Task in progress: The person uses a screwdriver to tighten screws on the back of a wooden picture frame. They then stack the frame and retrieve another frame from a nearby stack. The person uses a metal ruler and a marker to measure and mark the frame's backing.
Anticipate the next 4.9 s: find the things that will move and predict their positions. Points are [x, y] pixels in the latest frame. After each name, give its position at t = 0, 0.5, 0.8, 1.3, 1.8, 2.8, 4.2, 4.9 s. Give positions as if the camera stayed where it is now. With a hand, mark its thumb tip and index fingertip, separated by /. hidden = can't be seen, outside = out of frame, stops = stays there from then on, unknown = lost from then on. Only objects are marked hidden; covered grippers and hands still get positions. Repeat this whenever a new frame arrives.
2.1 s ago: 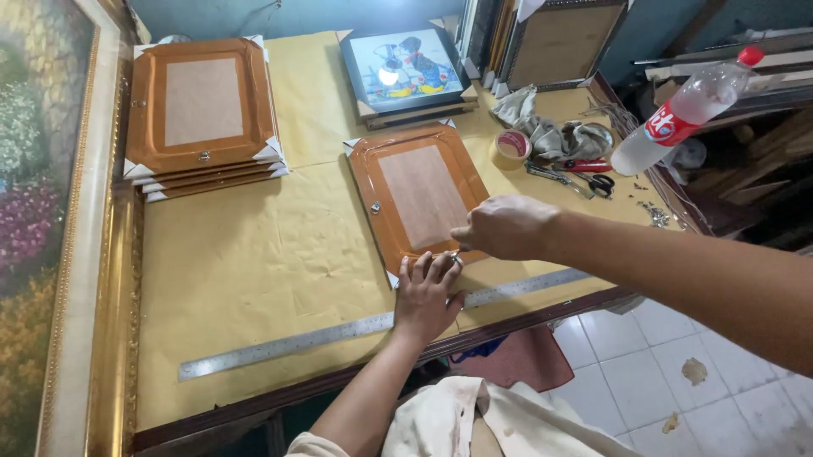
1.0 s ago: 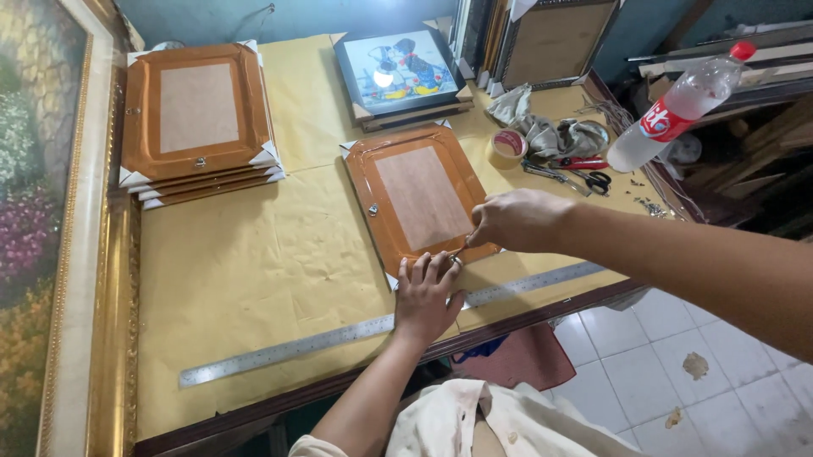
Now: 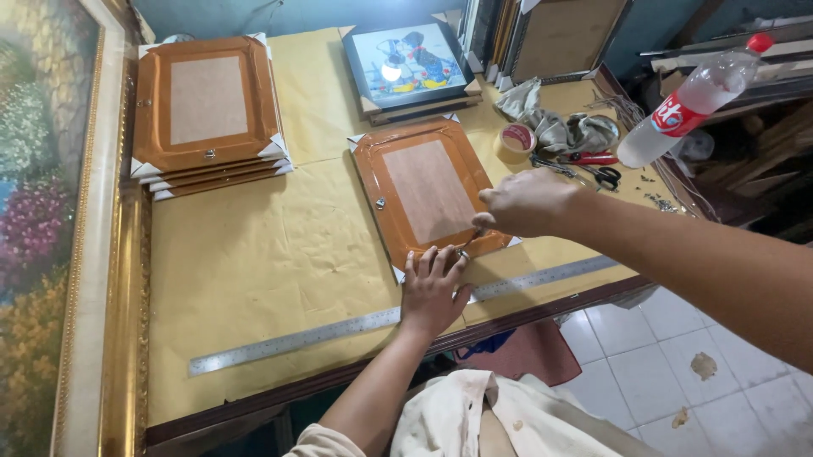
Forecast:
left hand: [468, 287]/[466, 259] [468, 287]/[466, 258] [468, 287]/[465, 259] [467, 286]/[467, 257] [467, 287]/[466, 257] [468, 287]/[467, 257] [471, 286]/[469, 257] [486, 307]/[467, 261]
right hand: [476, 221]/[491, 210] [487, 224]/[487, 214] [488, 236]/[477, 236] [501, 220]/[483, 232] [491, 222]/[492, 225] [489, 235]/[490, 234] [510, 229]/[476, 221] [508, 234]/[488, 239]

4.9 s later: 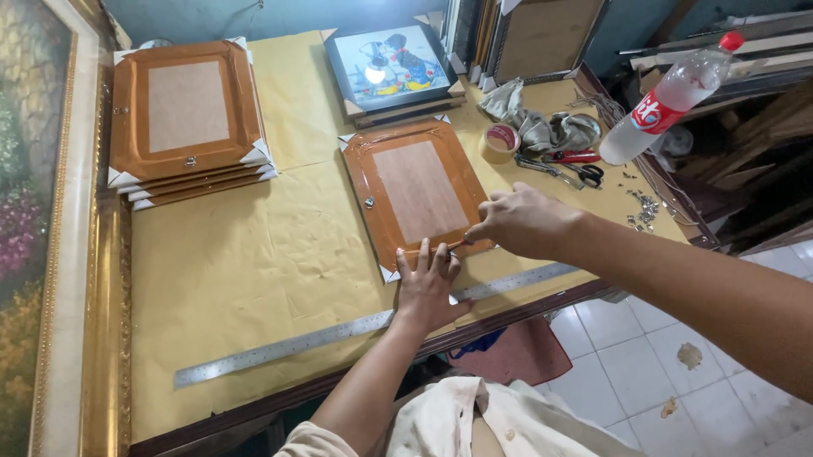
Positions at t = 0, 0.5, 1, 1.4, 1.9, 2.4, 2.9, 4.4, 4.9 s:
left hand: [473, 306]/[452, 261] [417, 265]/[415, 243] [397, 247]/[382, 244] [388, 240]/[380, 240] [437, 275]/[441, 256] [444, 276]/[449, 257] stops
right hand: [491, 233]/[471, 238] [475, 223]/[467, 209] [491, 224]/[481, 225] [481, 230]/[475, 236] [480, 238]/[469, 241] [487, 238]/[470, 242] [490, 226]/[458, 226] [459, 233]/[467, 238] [474, 230]/[470, 240]

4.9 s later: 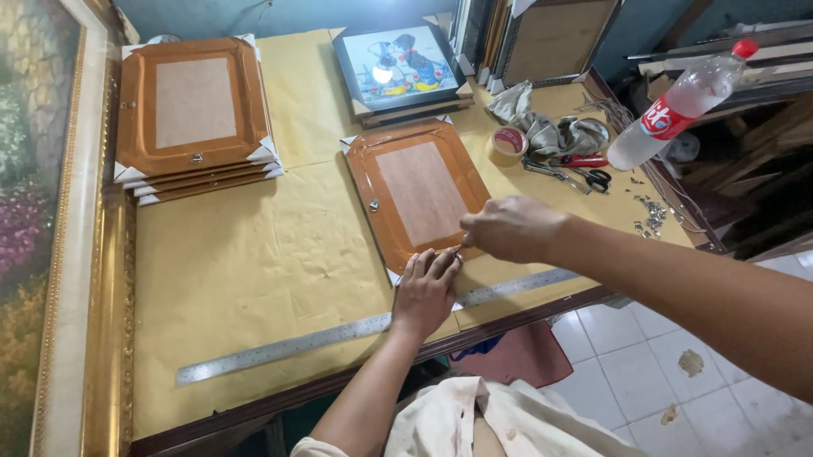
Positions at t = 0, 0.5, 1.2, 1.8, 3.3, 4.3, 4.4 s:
right hand: [482, 234]/[478, 245] [471, 243]/[458, 254] [465, 233]/[477, 240] [470, 234]/[475, 218] [493, 237]/[478, 233] [501, 224]/[490, 225] [504, 230]/[477, 240]

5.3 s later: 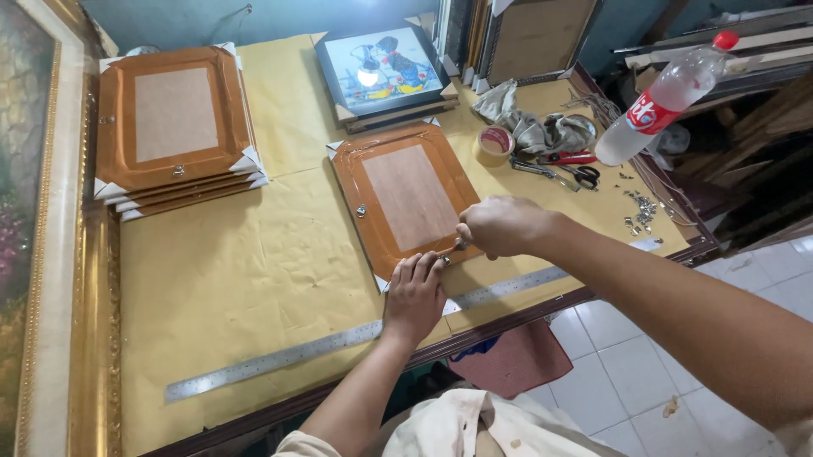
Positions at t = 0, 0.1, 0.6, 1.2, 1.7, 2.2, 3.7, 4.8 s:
right hand: [461, 233]/[476, 245] [459, 232]/[475, 246] [470, 239]/[470, 235] [456, 235]/[464, 247] [459, 249]/[462, 249] [470, 246]/[467, 255] [455, 243]/[462, 212] [451, 234]/[459, 227]

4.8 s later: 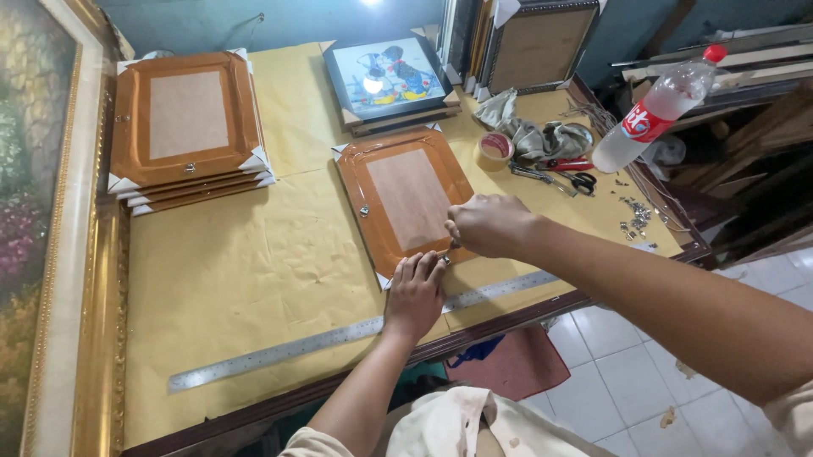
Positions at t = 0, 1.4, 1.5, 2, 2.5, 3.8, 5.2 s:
right hand: [452, 232]/[459, 226] [472, 221]/[457, 234] [474, 230]/[465, 240] [467, 228]/[457, 241] [472, 234]/[447, 223] [475, 227]/[459, 240] [475, 227]/[468, 226]

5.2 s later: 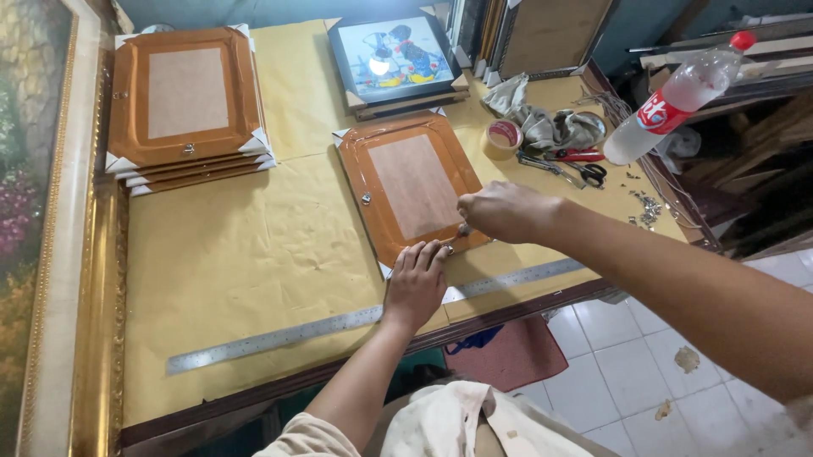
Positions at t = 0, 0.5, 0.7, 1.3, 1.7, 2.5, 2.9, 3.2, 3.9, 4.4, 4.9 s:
right hand: [479, 219]/[472, 216] [470, 226]/[465, 224] [468, 206]/[476, 203] [463, 215]/[475, 218] [471, 218]/[471, 219] [458, 213]/[471, 196] [472, 220]/[472, 219] [473, 222]/[467, 233] [469, 223]/[462, 232] [472, 225]/[448, 225] [466, 224]/[466, 186]

